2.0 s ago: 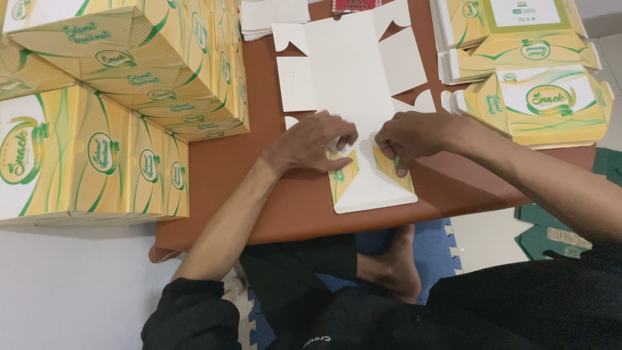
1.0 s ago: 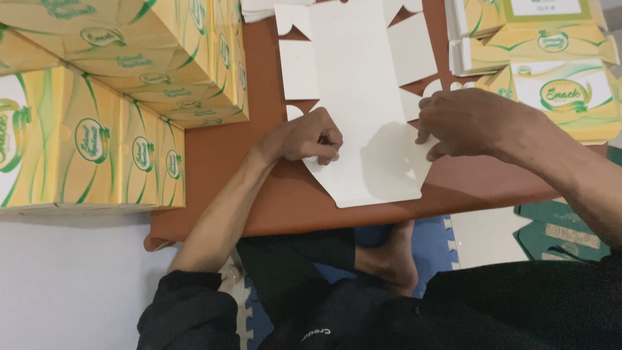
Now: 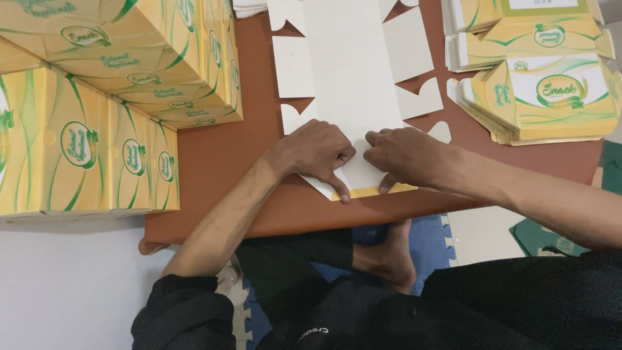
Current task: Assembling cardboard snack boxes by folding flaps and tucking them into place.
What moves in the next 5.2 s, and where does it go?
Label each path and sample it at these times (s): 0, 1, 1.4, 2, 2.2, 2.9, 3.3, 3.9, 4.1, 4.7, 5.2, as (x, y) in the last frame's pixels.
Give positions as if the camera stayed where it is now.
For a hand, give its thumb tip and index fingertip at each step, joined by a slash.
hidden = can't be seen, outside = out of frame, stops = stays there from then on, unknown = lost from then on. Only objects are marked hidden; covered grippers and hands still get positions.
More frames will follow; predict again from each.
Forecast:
yellow and white cardboard snack box: (356, 92) (367, 96) (368, 97) (367, 99) (367, 100) (364, 95) (364, 97) (369, 100) (368, 100) (365, 110) (371, 99)
left hand: (346, 200)/(326, 168) (361, 157)/(332, 150) (353, 143)/(327, 145) (315, 82)/(300, 106) (320, 77)/(303, 99) (343, 125)/(347, 119) (352, 134)/(361, 99) (322, 122)/(309, 122) (329, 127)/(337, 106) (331, 127)/(345, 104) (318, 115)/(330, 106)
right hand: (382, 189)/(388, 167) (421, 95)/(428, 80) (407, 78)/(397, 69) (405, 109)/(401, 106) (408, 110)/(399, 108) (406, 110)/(397, 108) (405, 112)/(398, 105) (454, 111)/(454, 106) (416, 140)/(417, 104) (408, 222)/(374, 156) (434, 120)/(428, 106)

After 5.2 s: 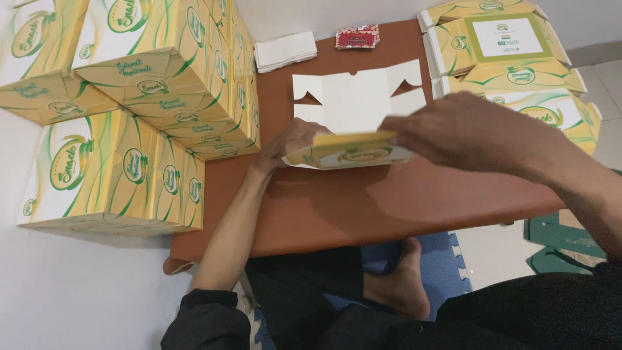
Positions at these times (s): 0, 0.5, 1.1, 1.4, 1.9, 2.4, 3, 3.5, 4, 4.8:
yellow and white cardboard snack box: (356, 126) (363, 110) (358, 114) (359, 122) (355, 122) (356, 122) (357, 123) (355, 110) (352, 112) (354, 128)
left hand: (314, 143)/(325, 135) (326, 135)/(323, 116) (322, 129)/(300, 102) (323, 134)/(300, 115) (333, 135)/(332, 96) (352, 150)/(347, 114) (336, 141)/(318, 97) (331, 126)/(307, 74) (311, 129)/(329, 134) (355, 154)/(358, 122)
right hand: (404, 139)/(400, 129) (380, 92)/(386, 49) (366, 101)/(366, 73) (362, 122)/(361, 91) (360, 123)/(359, 97) (355, 141)/(358, 98) (374, 132)/(374, 86) (381, 111)/(382, 44) (394, 70)/(381, 116) (374, 123)/(374, 120)

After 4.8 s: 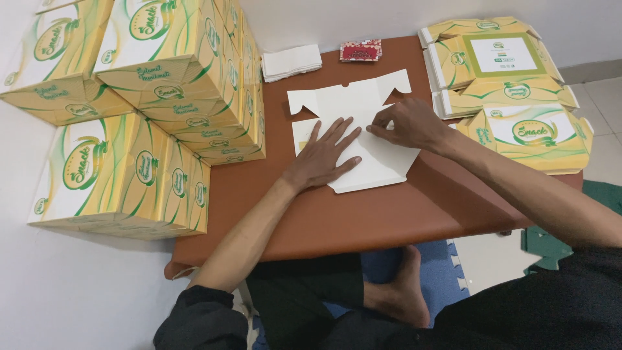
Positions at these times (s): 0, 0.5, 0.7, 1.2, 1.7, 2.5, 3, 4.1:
yellow and white cardboard snack box: (358, 134) (361, 157) (360, 155) (358, 141) (362, 174) (365, 151) (365, 146) (366, 143)
left hand: (358, 159)/(361, 129) (353, 181)/(364, 158) (354, 182)/(357, 157) (356, 163)/(346, 129) (330, 178)/(364, 143) (316, 116)/(332, 101) (349, 151)/(365, 134) (355, 160)/(359, 138)
right hand: (376, 130)/(377, 127) (371, 132)/(360, 124) (371, 134)/(367, 124) (369, 152)/(401, 156) (367, 160)/(362, 120) (373, 109)/(387, 85) (410, 114)/(439, 103) (397, 118)/(394, 107)

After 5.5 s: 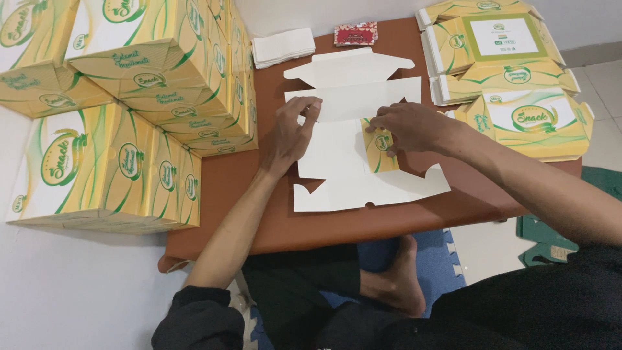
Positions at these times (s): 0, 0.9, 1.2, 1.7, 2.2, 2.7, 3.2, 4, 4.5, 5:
yellow and white cardboard snack box: (360, 136) (360, 136) (361, 133) (363, 131) (363, 124) (399, 118) (411, 132) (391, 95) (384, 99) (381, 97)
left hand: (314, 102)/(320, 103) (348, 149)/(350, 141) (348, 149)/(359, 131) (347, 151)/(367, 131) (347, 155)/(366, 135) (354, 169)/(364, 128) (343, 145)/(333, 109) (335, 140)/(328, 134) (348, 134)/(337, 121) (352, 132)/(345, 118)
right hand: (392, 153)/(375, 130) (394, 152)/(376, 131) (395, 155)/(377, 131) (402, 70)/(408, 44) (409, 45)/(406, 52) (480, 70)/(477, 66) (453, 148)/(421, 121) (380, 120)/(377, 113) (373, 133)/(366, 124) (367, 128)/(368, 124)

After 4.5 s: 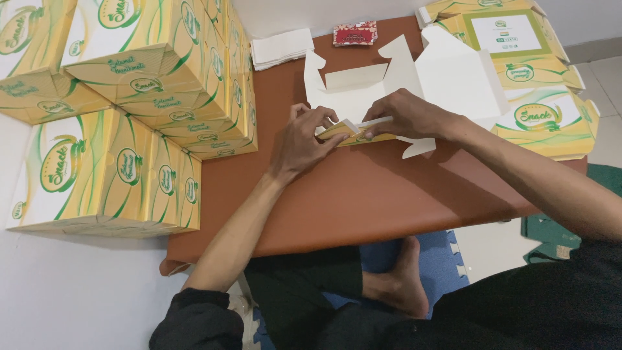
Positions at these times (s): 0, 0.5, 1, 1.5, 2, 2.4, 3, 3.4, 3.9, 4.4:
yellow and white cardboard snack box: (381, 99) (377, 97) (376, 94) (377, 93) (368, 95) (364, 95) (362, 96) (356, 95) (364, 115) (352, 107)
left hand: (345, 135)/(333, 121) (349, 132)/(342, 119) (354, 136)/(350, 117) (352, 132)/(354, 112) (345, 129)/(344, 106) (346, 130)/(345, 109) (346, 132)/(343, 111) (351, 138)/(349, 116) (301, 126)/(318, 113) (344, 145)/(351, 132)
right hand: (371, 133)/(363, 124) (364, 129)/(365, 124) (367, 134)/(365, 127) (366, 130)/(365, 125) (412, 128)/(399, 110) (375, 124)/(374, 116) (368, 130)/(377, 125) (366, 132)/(367, 123) (395, 132)/(407, 129) (389, 85)/(380, 90)

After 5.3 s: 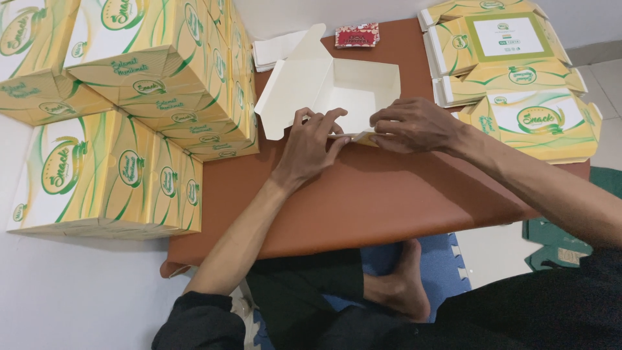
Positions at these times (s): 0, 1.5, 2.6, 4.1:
yellow and white cardboard snack box: (350, 99) (347, 94) (334, 95) (348, 102)
left hand: (346, 136)/(347, 113) (320, 137)/(349, 125) (341, 126)/(334, 121) (339, 125)/(334, 121)
right hand: (375, 137)/(384, 133) (378, 132)/(395, 123) (371, 138)/(381, 130) (369, 150)/(374, 135)

